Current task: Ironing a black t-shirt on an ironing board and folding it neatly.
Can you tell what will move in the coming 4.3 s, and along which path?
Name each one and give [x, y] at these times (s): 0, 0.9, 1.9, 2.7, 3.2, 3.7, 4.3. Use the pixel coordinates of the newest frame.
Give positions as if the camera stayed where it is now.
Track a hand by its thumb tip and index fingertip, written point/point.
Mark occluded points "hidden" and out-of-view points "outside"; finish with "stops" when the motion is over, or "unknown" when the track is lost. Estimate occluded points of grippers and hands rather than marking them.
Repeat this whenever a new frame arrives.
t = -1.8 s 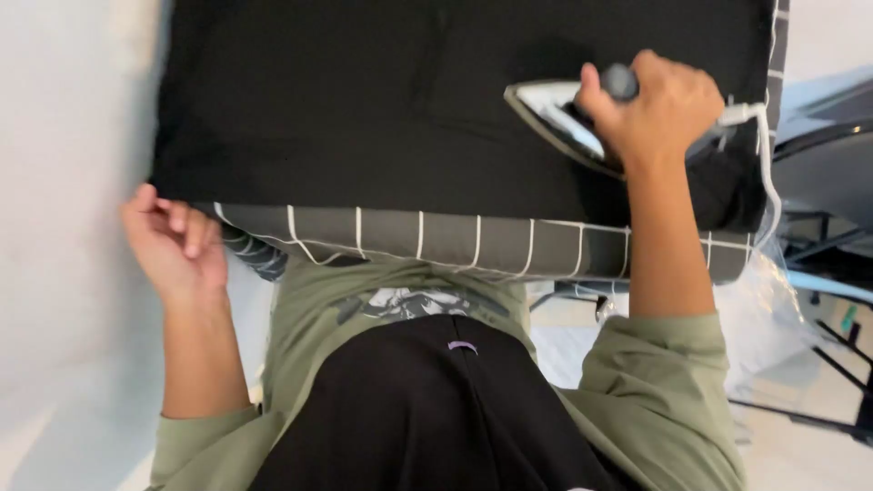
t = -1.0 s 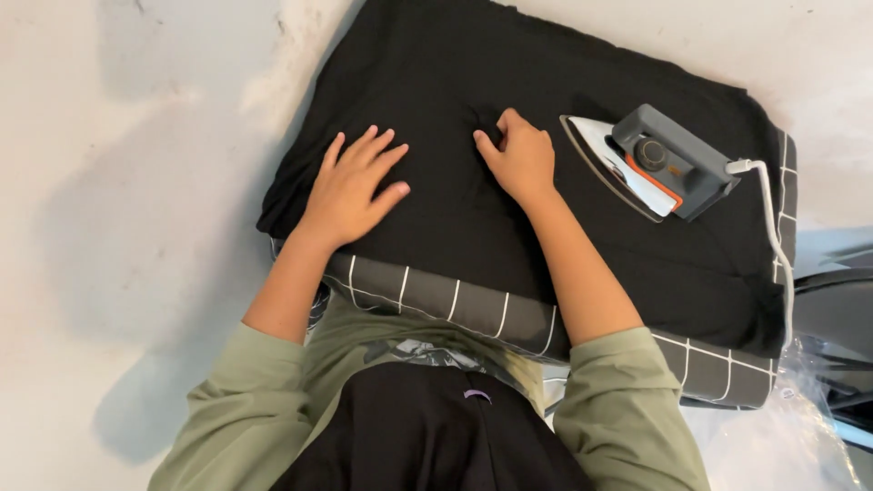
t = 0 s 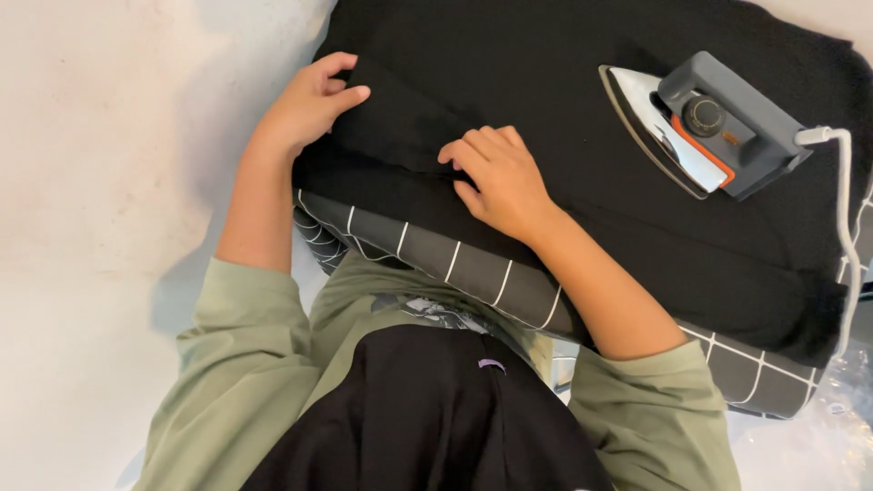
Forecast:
grey and silver electric iron: [704, 128] [704, 128] [650, 117] [418, 125] [412, 136] [423, 174] [402, 160]
black t-shirt: [573, 143] [557, 139] [538, 127] stops
left hand: [364, 90]/[360, 63] [413, 147]/[413, 96] [330, 172]/[337, 172] [316, 178]/[336, 172] [317, 178]/[332, 174] [325, 186]/[339, 184] [318, 178]/[326, 183]
right hand: [465, 181]/[447, 165] [418, 194]/[430, 129] [643, 72]/[703, 115] [389, 99]/[451, 96] [380, 108]/[443, 106] [394, 158]/[453, 156] [363, 136]/[426, 130]

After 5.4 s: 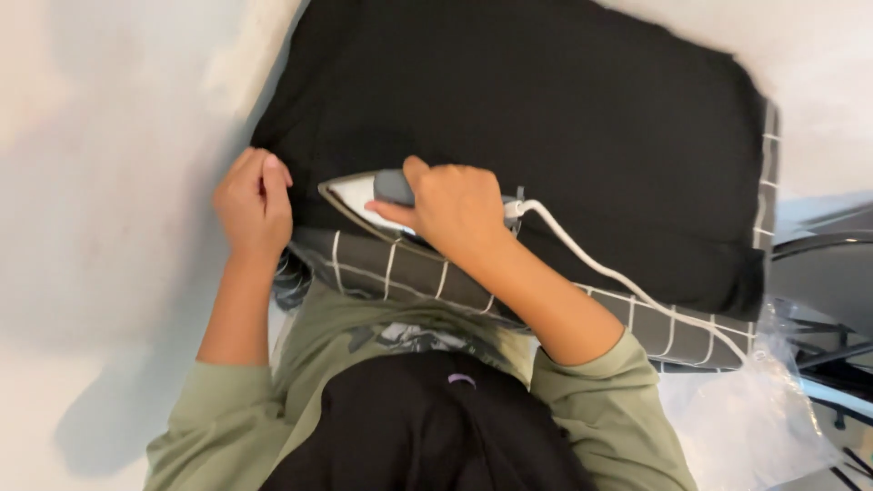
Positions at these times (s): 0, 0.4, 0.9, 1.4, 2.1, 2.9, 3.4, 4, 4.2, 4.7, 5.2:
grey and silver electric iron: [416, 207] [476, 201] stops
left hand: [268, 153]/[281, 191] [364, 127]/[361, 129] [363, 123]/[377, 113] [351, 116]/[301, 38] [302, 99]/[236, 55] [327, 115]/[304, 96] [327, 114]/[303, 95] [323, 113]/[296, 91] [323, 113]/[296, 91] [339, 113]/[334, 116] [360, 128]/[364, 120]
right hand: [376, 212]/[424, 190] [444, 213]/[479, 171] [441, 200]/[483, 176] [441, 195]/[482, 178] [434, 189]/[488, 179] [440, 196]/[480, 176] stops

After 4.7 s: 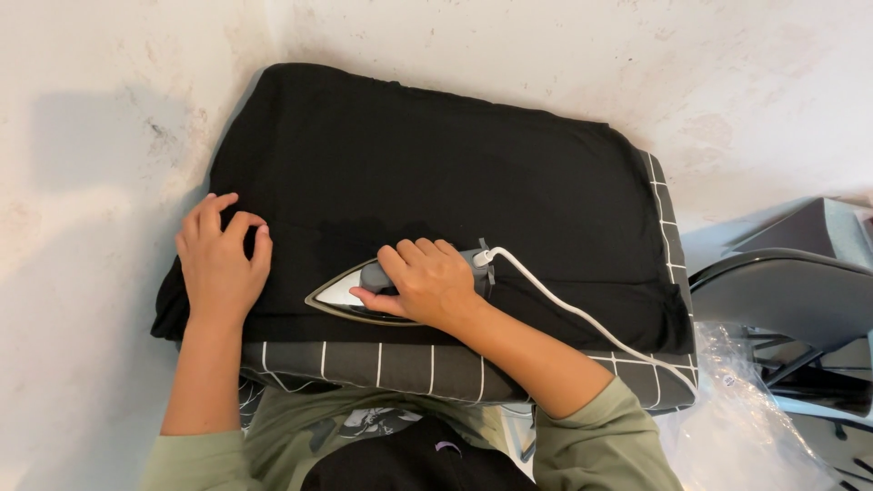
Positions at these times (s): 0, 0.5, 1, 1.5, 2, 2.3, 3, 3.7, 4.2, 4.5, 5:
grey and silver electric iron: [396, 286] [396, 287] [395, 287] [395, 286] [403, 280] [515, 215] [522, 153] [368, 118] [590, 168] [645, 202] [504, 188]
left hand: [260, 229]/[256, 232] [280, 239]/[283, 231] [272, 236]/[281, 236] [269, 236]/[280, 236] [268, 235]/[280, 237] [270, 237]/[280, 235] [277, 238]/[273, 234] [279, 240]/[277, 231] [281, 242]/[280, 233] [283, 242]/[278, 238] [279, 241]/[274, 229]
right hand: [356, 293]/[393, 269] [357, 293]/[393, 270] [357, 293]/[394, 269] [357, 293]/[393, 270] [362, 274]/[405, 258] [482, 188]/[527, 193] [486, 117]/[526, 130] [320, 81]/[359, 101] [575, 120]/[598, 146] [625, 159]/[656, 180] [476, 158]/[506, 164]

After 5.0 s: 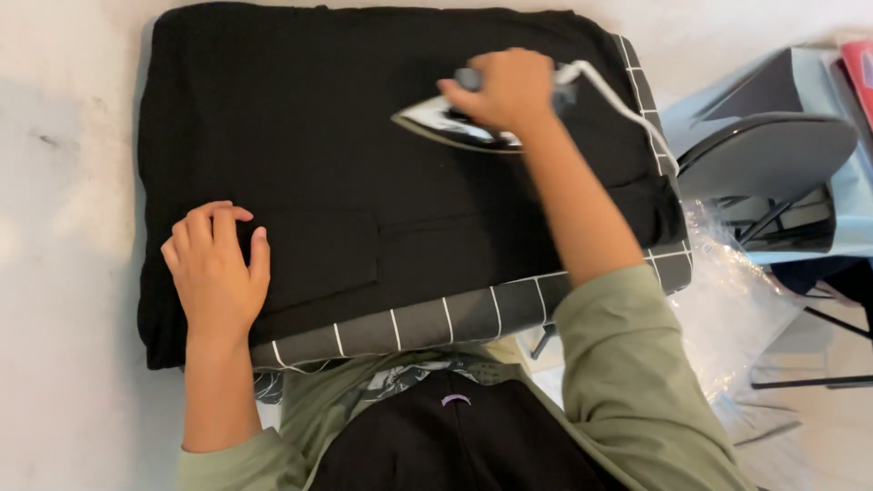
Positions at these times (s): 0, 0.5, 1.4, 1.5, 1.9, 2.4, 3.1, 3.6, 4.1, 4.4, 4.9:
grey and silver electric iron: [480, 112] [350, 145] [621, 120] [627, 123] [550, 130] [327, 153] [513, 100] [619, 120] [487, 128] [356, 144] [389, 136]
left hand: [256, 233]/[246, 221] [251, 235]/[247, 230] [251, 237]/[247, 230] [248, 235]/[244, 231] [235, 232]/[237, 242] [220, 231]/[226, 232] [223, 237]/[227, 235] [219, 235]/[223, 234] [208, 234]/[216, 232] stops
right hand: [444, 84]/[477, 82] [279, 118]/[332, 132] [600, 72]/[630, 89] [603, 76]/[630, 97] [517, 105]/[547, 98] [266, 139]/[322, 140] [479, 62]/[512, 70] [601, 80]/[629, 103] [451, 103]/[483, 108] [300, 127]/[346, 131] [334, 107]/[375, 108]

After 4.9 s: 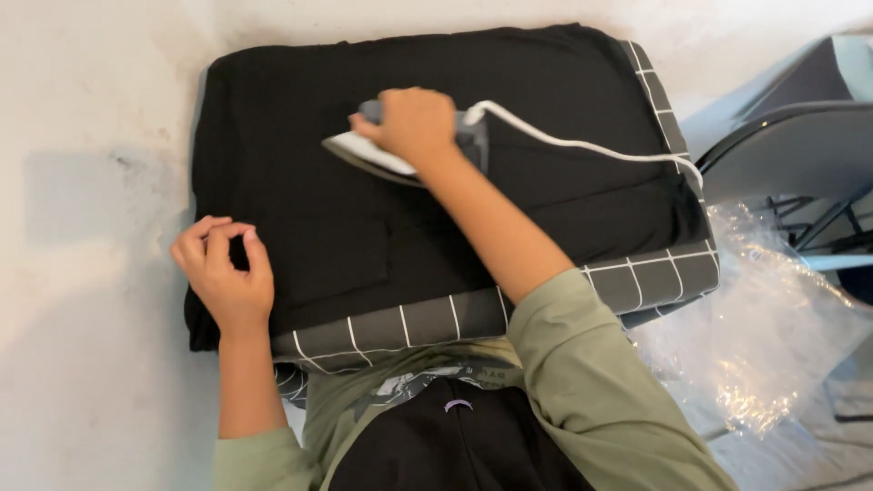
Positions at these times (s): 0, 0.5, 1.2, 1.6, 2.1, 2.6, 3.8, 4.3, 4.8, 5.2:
grey and silver electric iron: [404, 145] [645, 105] [523, 252] [530, 244] [675, 235] [496, 236] [447, 227] [518, 246] stops
left hand: [243, 232]/[248, 232] [249, 231]/[250, 234] [335, 241]/[338, 216] [362, 241]/[354, 200] [277, 281]/[272, 262] [213, 325]/[196, 304] [240, 261]/[246, 272] [365, 244]/[365, 218] [397, 149]/[386, 112] [404, 78]/[388, 49]
right hand: [354, 120]/[391, 120] [614, 64]/[664, 83] [478, 257]/[526, 240] [493, 237]/[523, 230] [660, 206]/[693, 213] [455, 234]/[507, 222] [396, 233]/[434, 217] [481, 247]/[507, 223] [603, 150]/[609, 113] [596, 41]/[607, 26]

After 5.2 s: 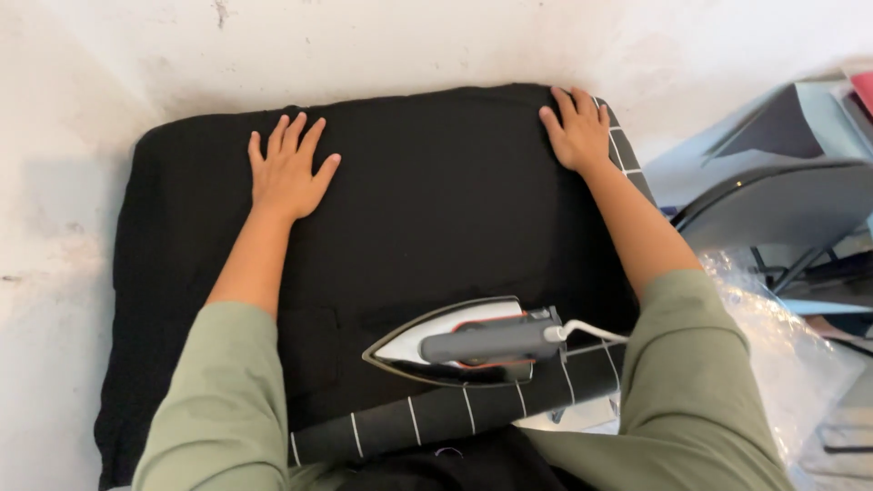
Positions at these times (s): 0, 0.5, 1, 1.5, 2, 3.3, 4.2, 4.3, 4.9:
black t-shirt: [382, 252] [351, 250] [376, 275] [406, 260] [375, 298] [426, 287] [366, 319] [354, 323] [209, 360]
left hand: [337, 155]/[321, 124] [329, 144]/[316, 117] [303, 131]/[319, 109] [183, 112]/[182, 102] [78, 228]/[98, 190] [126, 322]/[141, 284] [153, 203]/[119, 217] [147, 201]/[118, 214] [142, 211]/[100, 199]
right hand: [542, 107]/[553, 90] [547, 94]/[562, 68] [552, 175]/[553, 164] [555, 172]/[559, 166] [592, 158]/[581, 139] [606, 154]/[591, 151] [573, 157]/[595, 136] [571, 155]/[593, 141] [528, 179]/[543, 152]

